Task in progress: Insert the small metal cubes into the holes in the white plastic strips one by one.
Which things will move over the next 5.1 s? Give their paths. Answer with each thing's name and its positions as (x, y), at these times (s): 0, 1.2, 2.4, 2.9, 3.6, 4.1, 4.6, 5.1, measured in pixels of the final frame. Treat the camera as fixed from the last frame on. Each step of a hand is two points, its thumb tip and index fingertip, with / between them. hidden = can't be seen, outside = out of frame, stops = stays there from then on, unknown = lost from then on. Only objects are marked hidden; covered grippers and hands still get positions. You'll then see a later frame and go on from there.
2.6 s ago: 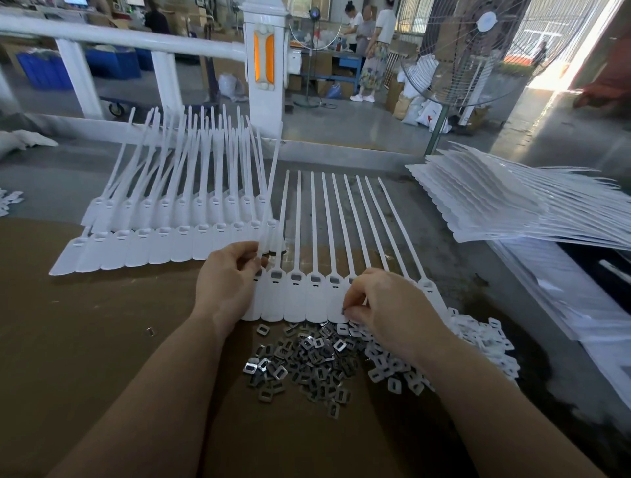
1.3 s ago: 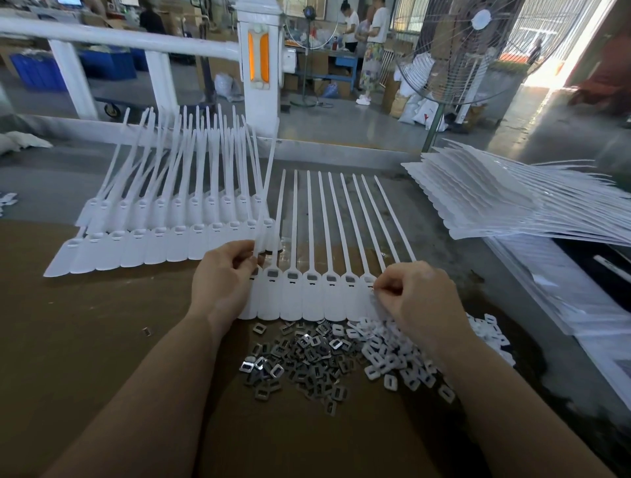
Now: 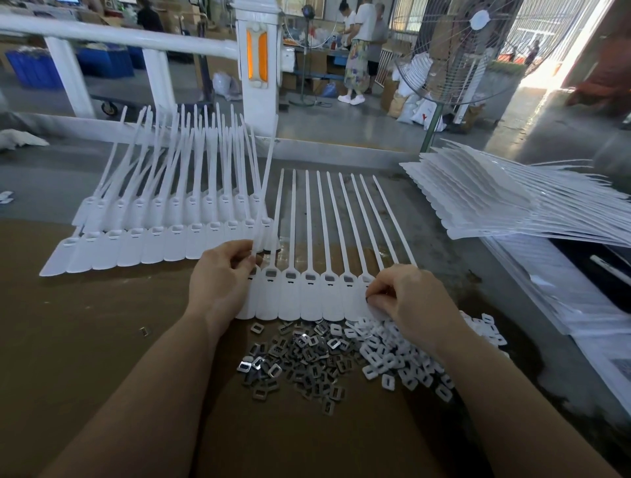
small metal insert: hidden hidden hidden hidden hidden hidden (323, 308) (391, 272)
right hand: (374, 291)/(364, 298) (365, 279)/(360, 279) (368, 270)/(362, 275) (359, 271)/(350, 267) (287, 337)/(282, 327) (286, 343)/(284, 328) (317, 309)/(316, 308) (393, 269)/(389, 267)

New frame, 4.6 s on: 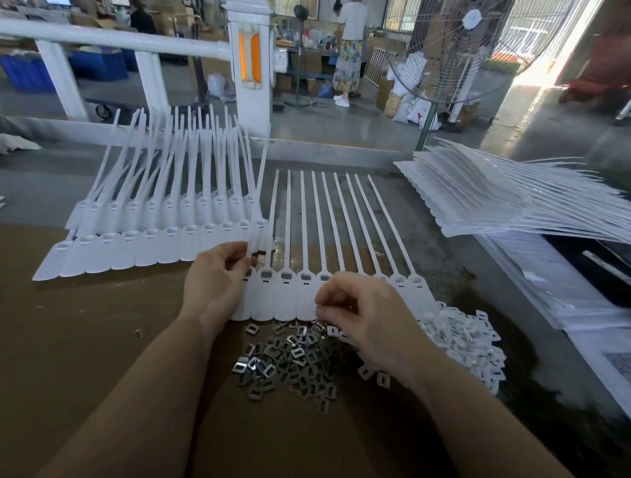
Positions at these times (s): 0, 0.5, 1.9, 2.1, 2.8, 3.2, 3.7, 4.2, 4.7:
small metal insert: (318, 306) (387, 269) (380, 279) stops
small metal insert: hidden hidden hidden hidden hidden (292, 329) (327, 279) (392, 264) (399, 276)
right hand: (313, 308)/(311, 306) (389, 267)/(385, 264) (313, 311)/(301, 308) (296, 325)/(293, 317) (285, 322)/(280, 312) (285, 316)/(289, 314) (327, 275)/(328, 287) (396, 269)/(390, 262) (403, 266)/(399, 265)

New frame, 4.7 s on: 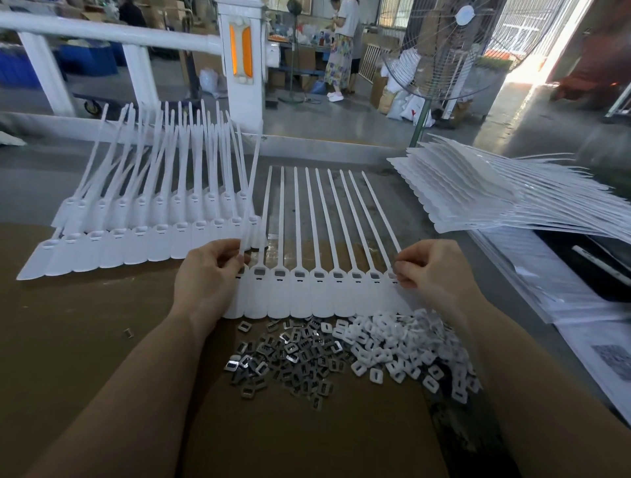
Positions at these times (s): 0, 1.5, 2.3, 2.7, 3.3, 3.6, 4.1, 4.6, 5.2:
small metal insert: hidden (309, 343) (405, 266) (413, 273) (409, 275) (411, 276) stops
right hand: (397, 263)/(393, 262) (304, 338)/(294, 331) (407, 266)/(406, 263) (417, 263)/(411, 267) (417, 262)/(409, 263) (388, 264)/(379, 261) (355, 285)/(350, 285) (361, 285)/(356, 285) (362, 283)/(358, 282)

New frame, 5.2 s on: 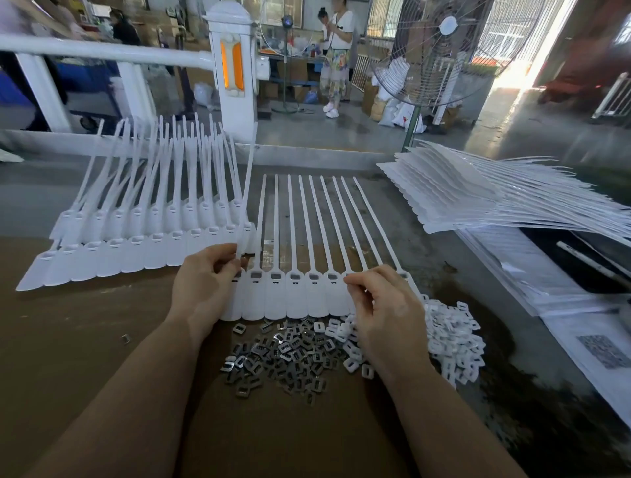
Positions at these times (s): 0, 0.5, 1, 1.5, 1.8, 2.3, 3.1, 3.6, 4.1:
small white plastic cap: hidden hidden hidden hidden hidden hidden (354, 321) (340, 295) (304, 269)
left hand: (236, 256)/(235, 241) (239, 255)/(237, 239) (240, 254)/(238, 238) (239, 254)/(239, 239) (238, 254)/(237, 239) (238, 255)/(237, 239) (238, 255)/(236, 239) (242, 255)/(241, 241) (297, 269)/(308, 257)
right hand: (352, 282)/(348, 281) (348, 282)/(345, 281) (345, 284)/(341, 285) (343, 284)/(339, 284) (355, 275)/(349, 270) (364, 270)/(354, 262) (333, 327)/(323, 309) (335, 295)/(334, 293) (313, 277)/(310, 274)

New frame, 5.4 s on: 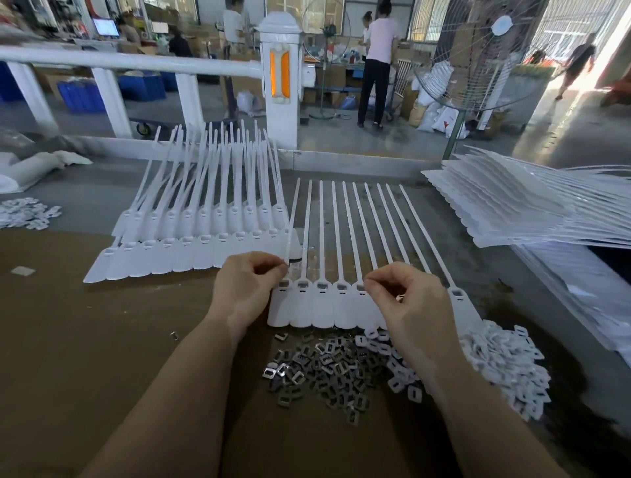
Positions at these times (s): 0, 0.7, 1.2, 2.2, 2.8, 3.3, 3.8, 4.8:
small white plastic cap: (286, 271) (285, 283) (285, 285) (283, 284) (283, 274) (283, 277) hidden hidden
left hand: (286, 265)/(289, 265) (284, 279)/(285, 276) (283, 280)/(287, 278) (280, 278)/(287, 275) (280, 261)/(291, 264) (284, 272)/(284, 261) (282, 267)/(286, 261) (332, 279)/(343, 273)
right hand: (365, 278)/(360, 280) (364, 286)/(358, 287) (357, 297)/(346, 294) (356, 297)/(345, 293) (357, 299)/(343, 290) (355, 302)/(344, 293) (363, 301)/(349, 289) (352, 290)/(344, 289)

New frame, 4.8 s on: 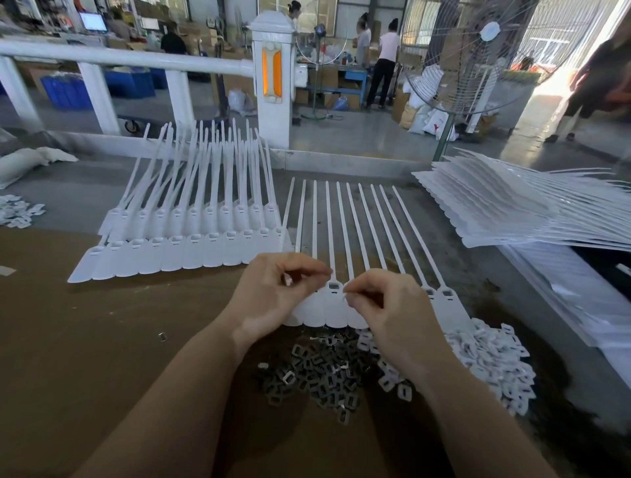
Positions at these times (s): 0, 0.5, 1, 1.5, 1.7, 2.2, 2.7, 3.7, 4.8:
small white plastic cap: (333, 279) (333, 282) (294, 275) (297, 279) (298, 281) hidden hidden (294, 282) (294, 282)
left hand: (326, 279)/(337, 273) (327, 280)/(332, 279) (293, 273)/(297, 269) (296, 272)/(299, 264) (297, 273)/(300, 268) (302, 280)/(305, 280) (296, 278)/(302, 279) (290, 273)/(297, 270) (288, 267)/(299, 268)
right hand: (345, 289)/(337, 289) (344, 282)/(340, 275) (357, 291)/(348, 287) (362, 301)/(345, 295) (360, 307)/(346, 294) (362, 302)/(348, 300) (359, 301)/(349, 305) stops

